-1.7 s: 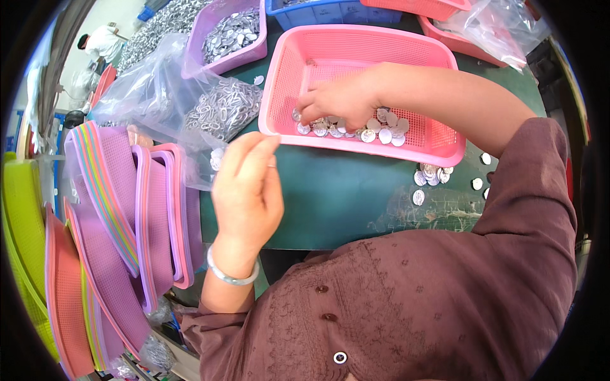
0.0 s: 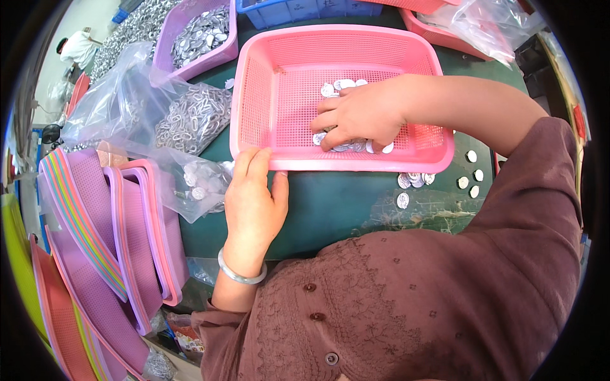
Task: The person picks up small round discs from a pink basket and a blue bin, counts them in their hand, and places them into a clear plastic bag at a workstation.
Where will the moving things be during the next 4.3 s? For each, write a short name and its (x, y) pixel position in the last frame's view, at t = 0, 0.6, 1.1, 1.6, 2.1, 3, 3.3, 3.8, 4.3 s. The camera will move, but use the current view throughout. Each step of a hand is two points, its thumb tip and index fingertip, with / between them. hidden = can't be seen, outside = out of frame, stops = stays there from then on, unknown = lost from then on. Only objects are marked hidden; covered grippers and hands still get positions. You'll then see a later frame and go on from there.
handful of silver discs: (348, 143) (353, 113) (298, 219) (277, 225) (283, 236) (284, 227) (283, 229) (281, 227) (283, 223)
left hand: (274, 172)/(267, 149) (308, 192)/(321, 184) (271, 174)/(311, 162) (255, 204)/(286, 191) (259, 212)/(292, 202) (258, 200)/(298, 186) (256, 201)/(295, 188) (255, 202)/(293, 184) (255, 199)/(292, 184)
right hand: (373, 147)/(327, 146) (365, 132)/(353, 121) (311, 226)/(289, 209) (302, 219)/(274, 208) (325, 212)/(307, 203) (328, 185)/(318, 184) (317, 217)/(301, 200) (315, 210)/(313, 203) (303, 230)/(302, 215)

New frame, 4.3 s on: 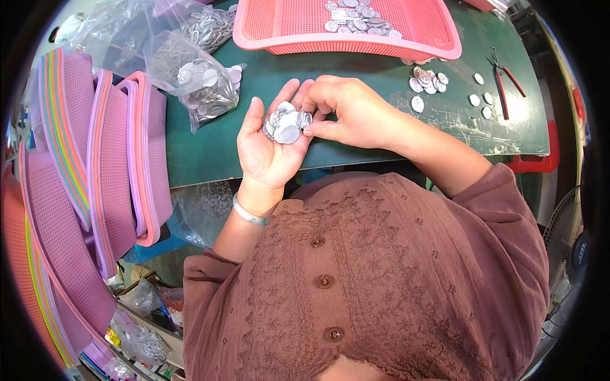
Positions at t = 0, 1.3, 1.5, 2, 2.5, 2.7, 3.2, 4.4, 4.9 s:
handful of silver discs: (286, 124) (284, 122) (284, 120) (285, 117) (279, 119) (280, 121) (273, 129) (279, 122) (281, 119)
left hand: (255, 99)/(296, 83) (259, 95)/(300, 84) (257, 97)/(298, 84) (253, 97)/(295, 83) (248, 99)/(288, 84) (252, 100)/(290, 85) (244, 109)/(280, 92) (246, 100)/(292, 80) (249, 97)/(294, 79)
right hand: (310, 129)/(308, 112) (300, 135)/(300, 121) (303, 113)/(312, 108) (310, 111)/(306, 100) (303, 99)/(304, 103) (275, 80)/(276, 85) (163, 56)/(172, 47) (310, 124)/(309, 111) (309, 121)/(300, 106)

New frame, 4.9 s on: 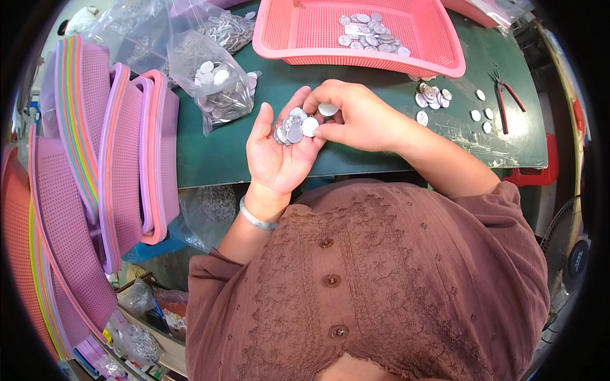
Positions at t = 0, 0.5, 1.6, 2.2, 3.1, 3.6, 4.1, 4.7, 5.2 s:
handful of silver discs: (294, 128) (290, 129) (289, 134) (287, 135) (288, 138) (285, 136) (316, 118) (302, 141) (212, 100)
left hand: (263, 104)/(307, 90) (262, 106)/(308, 90) (264, 105)/(310, 94) (265, 104)/(313, 91) (266, 105)/(316, 93) (267, 107)/(316, 92) (283, 111)/(301, 96) (263, 106)/(302, 95) (204, 64)/(227, 59)
right hand: (320, 131)/(312, 115) (330, 103)/(329, 98) (305, 136)/(303, 122) (328, 79)/(322, 88) (308, 113)/(305, 106) (307, 115)/(309, 113) (308, 102)/(306, 108) (286, 121)/(280, 119) (327, 110)/(309, 95)

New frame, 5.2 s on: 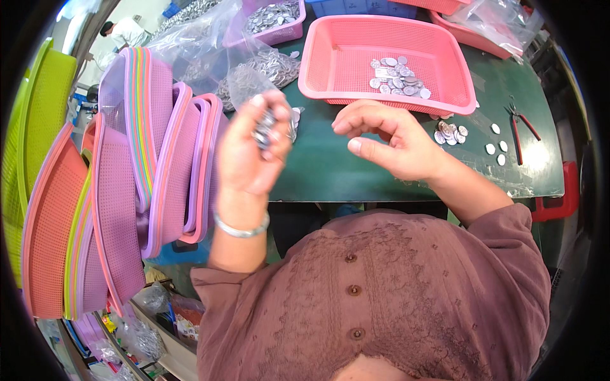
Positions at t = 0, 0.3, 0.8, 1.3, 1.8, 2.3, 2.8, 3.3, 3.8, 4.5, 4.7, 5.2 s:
pink mesh basket: (386, 64) (386, 64) (386, 65) (379, 58) (398, 40) (385, 5) outside outside outside (408, 40) (415, 56) (407, 63)
small clear plastic bag of discs: (250, 86) (264, 119) (264, 115) (258, 121) stops
pile of silver discs: (396, 78) (396, 78) (394, 79) (391, 70) (403, 51) (366, 57) (340, 55) (344, 57) (340, 67) (307, 108) (308, 126) (312, 152)
left hand: (259, 100)/(277, 97) (250, 84)/(247, 85) (249, 110)/(247, 111) (242, 108)/(237, 99) (305, 109)/(318, 108) (326, 72)/(343, 59) (320, 60)/(332, 45) (322, 60)/(334, 45) (322, 61)/(332, 48) (290, 99)/(304, 89) (288, 116)/(301, 106) (295, 141)/(307, 129)
right hand: (354, 145)/(341, 133) (399, 77)/(392, 70) (443, 64)/(441, 60) (445, 48)/(436, 30) (459, 4)/outside outside outside outside outside (475, 19)/outside (483, 52)/(482, 37) (328, 43)/(320, 41)

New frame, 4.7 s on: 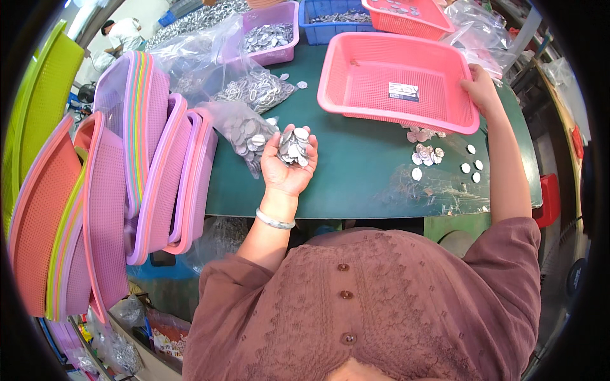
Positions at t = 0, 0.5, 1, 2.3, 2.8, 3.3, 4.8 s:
pink mesh basket: (398, 83) (392, 96) stops
pile of silver discs: (294, 146) (296, 170) (299, 175) (297, 175) (302, 174) stops
single silver disc: (302, 85) (302, 85) hidden (328, 143) (333, 152) (339, 146) hidden
left hand: (276, 134)/(289, 127) (282, 159)/(293, 148) (280, 161)/(294, 150) (278, 162)/(296, 149) (284, 158)/(303, 147) (286, 158)/(307, 147) (291, 159)/(312, 151)
right hand: (464, 78)/(464, 65) (319, 67)/(311, 65) (296, 89)/(293, 87) (338, 143)/(328, 136) (325, 167)/(319, 155) (339, 151)/(335, 144) (331, 164)/(332, 162)

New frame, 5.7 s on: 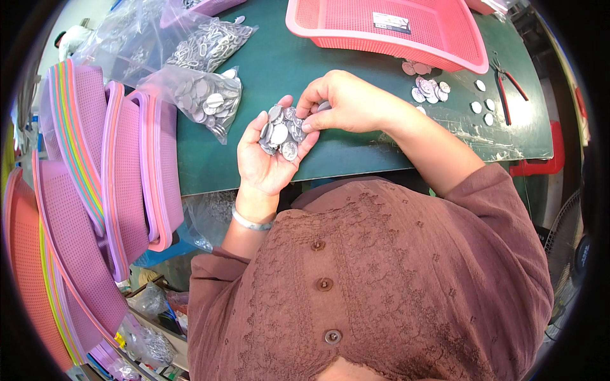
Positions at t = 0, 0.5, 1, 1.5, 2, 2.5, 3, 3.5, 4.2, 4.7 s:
pile of silver discs: (282, 131) (284, 132) (287, 134) (293, 137) stops
left hand: (262, 112)/(289, 99) (263, 114)/(290, 100) (270, 115)/(300, 106) (280, 113)/(311, 111) (280, 112)/(311, 111) (280, 113)/(311, 111) (280, 114)/(313, 113) (281, 116)/(314, 112) (285, 114)/(311, 108) (280, 117)/(307, 109)
right hand: (309, 127)/(305, 116) (308, 98)/(307, 102) (302, 95)/(296, 94) (300, 111)/(305, 106) (304, 126)/(298, 114) (305, 98)/(301, 104) (309, 87)/(300, 90) (311, 87)/(307, 86) (311, 102)/(308, 104) (313, 89)/(308, 89)

